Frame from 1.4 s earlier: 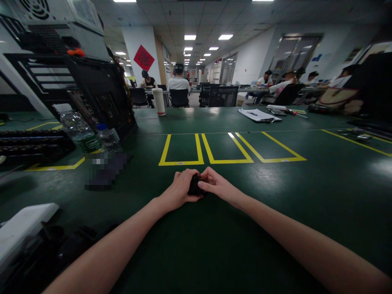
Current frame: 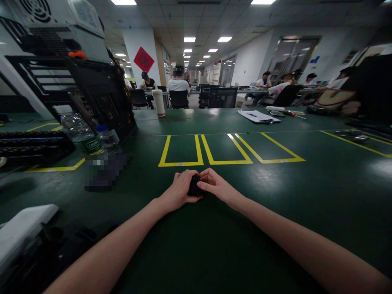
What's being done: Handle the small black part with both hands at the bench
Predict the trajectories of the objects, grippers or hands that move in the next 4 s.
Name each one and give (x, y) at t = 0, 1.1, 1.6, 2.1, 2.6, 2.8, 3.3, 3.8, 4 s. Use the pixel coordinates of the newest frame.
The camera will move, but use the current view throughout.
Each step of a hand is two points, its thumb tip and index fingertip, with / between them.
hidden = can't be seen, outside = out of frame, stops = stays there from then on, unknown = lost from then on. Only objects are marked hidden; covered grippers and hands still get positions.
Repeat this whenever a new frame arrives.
right hand: (200, 184)/(199, 179) (200, 183)/(200, 180) (199, 188)/(200, 181) (199, 186)/(199, 181) (199, 184)/(198, 180) (199, 192)/(199, 181) (200, 184)/(198, 180) stops

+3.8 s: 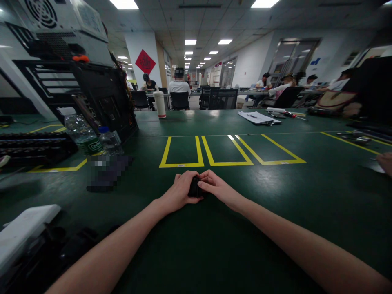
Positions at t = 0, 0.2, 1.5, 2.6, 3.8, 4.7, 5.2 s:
right hand: (200, 183)/(198, 180) (200, 185)/(199, 182) (200, 183)/(198, 182) (201, 193)/(200, 181) (200, 186)/(200, 179) (200, 195)/(200, 182) (200, 188)/(199, 180)

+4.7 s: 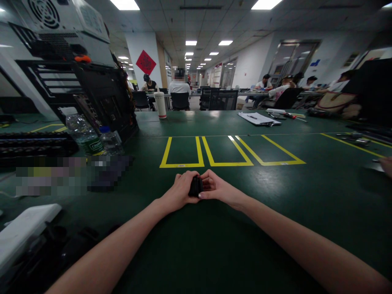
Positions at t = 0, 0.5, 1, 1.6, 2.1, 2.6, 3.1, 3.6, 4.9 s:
right hand: (201, 195)/(200, 182) (200, 188)/(200, 180) (200, 184)/(200, 181) (202, 182)/(201, 181) (201, 188)/(200, 181) (200, 187)/(200, 182) (201, 182)/(200, 180) (201, 188)/(201, 181) (202, 196)/(201, 182)

